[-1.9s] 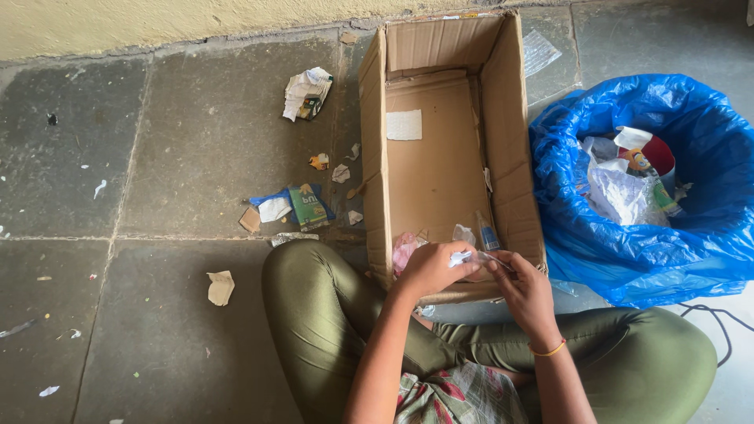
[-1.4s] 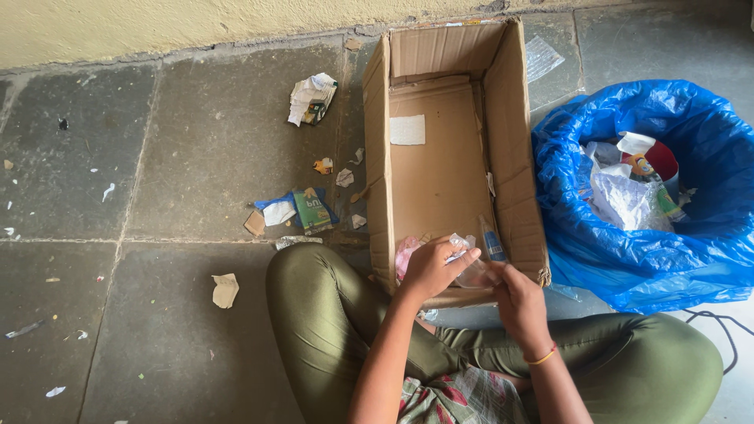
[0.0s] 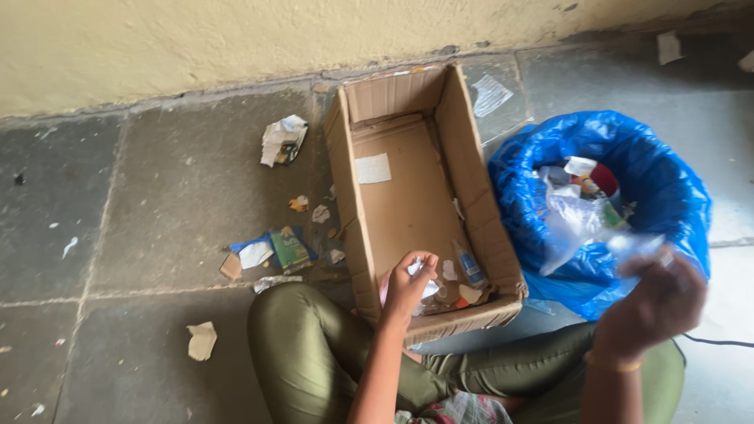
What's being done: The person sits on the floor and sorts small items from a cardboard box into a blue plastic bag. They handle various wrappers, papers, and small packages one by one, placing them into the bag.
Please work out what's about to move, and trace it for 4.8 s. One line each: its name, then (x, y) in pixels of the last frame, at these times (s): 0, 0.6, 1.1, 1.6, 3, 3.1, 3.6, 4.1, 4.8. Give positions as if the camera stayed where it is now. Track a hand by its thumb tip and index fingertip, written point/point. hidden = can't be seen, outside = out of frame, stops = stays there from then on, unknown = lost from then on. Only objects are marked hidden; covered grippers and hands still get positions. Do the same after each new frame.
open cardboard box: (415, 203) (415, 203) (415, 203) (415, 203) (423, 205) (422, 203) (432, 196) (434, 182) (436, 201)
clear plastic wrapper: (634, 247) (590, 190) (566, 186) (566, 186) hidden hidden hidden hidden hidden
torn white paper piece: (425, 280) (439, 271) (444, 267) (556, 228) hidden hidden hidden hidden hidden
square white paper: (373, 168) (373, 168) (373, 168) (373, 168) (373, 168) (373, 168) (372, 162) (390, 169) hidden
left hand: (435, 258)/(434, 261) (436, 255)/(439, 254) (419, 252)/(448, 253) (432, 255)/(438, 264) (450, 291)/(448, 277) (438, 273)/(433, 262) (399, 164)/(372, 156) (443, 197)/(412, 169) (447, 292)/(447, 279)
right hand: (658, 265)/(660, 257) (597, 202)/(598, 194) (494, 265)/(500, 235) (557, 240)/(561, 230) (481, 281)/(475, 271) (467, 287)/(461, 279) (471, 286)/(465, 278) (468, 285)/(464, 276) (474, 288)/(467, 279)

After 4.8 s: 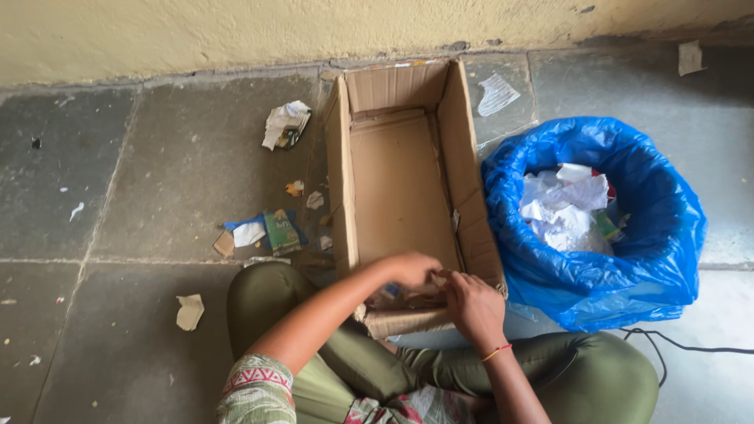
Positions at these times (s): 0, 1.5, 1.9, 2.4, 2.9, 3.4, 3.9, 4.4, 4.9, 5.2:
clear packet with blue label: hidden (445, 274) (635, 241) hidden hidden hidden hidden hidden hidden hidden
clear plastic packaging piece: hidden hidden (472, 285) (452, 268) (438, 253) (479, 256) hidden hidden hidden hidden
brown cardboard scrap: hidden hidden (445, 265) (418, 245) (404, 243) (422, 248) (451, 267) (493, 252) (542, 235) (542, 235)
small crumpled white wrapper: hidden hidden (451, 274) (420, 255) (407, 252) (418, 258) (441, 272) (445, 272) (443, 269) (456, 266)
left hand: (429, 288)/(432, 275) (453, 286)/(441, 245) (460, 277)/(451, 245) (433, 255)/(429, 248) (421, 248)/(416, 241) (433, 258)/(429, 246) (460, 278)/(460, 264) (451, 265)/(458, 254) (440, 270)/(445, 248) (449, 280)/(452, 238)
right hand: (447, 285)/(442, 276) (452, 277)/(459, 252) (623, 255)/(663, 250) (444, 280)/(451, 252) (542, 258)/(559, 242) (482, 265)/(493, 246) (475, 281)/(502, 246) (538, 261)/(581, 232) (445, 286)/(453, 258) (464, 274)/(467, 263)

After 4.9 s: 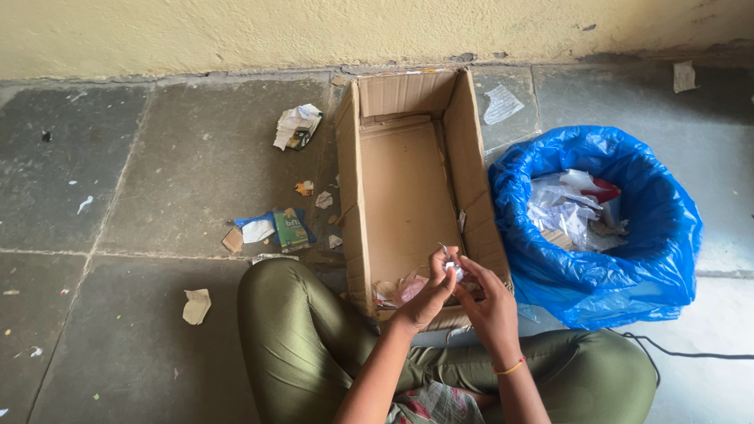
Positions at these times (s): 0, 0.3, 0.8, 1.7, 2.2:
small crumpled white wrapper: (454, 270) (467, 266) (573, 239) hidden hidden
left hand: (451, 270)/(455, 250) (461, 279)/(463, 240) (443, 325)/(437, 293) (422, 315)/(413, 307) (429, 312)/(419, 292)
right hand: (456, 285)/(464, 259) (475, 274)/(478, 263) (566, 258)/(573, 244) (426, 290)/(430, 268) (433, 291)/(440, 290)

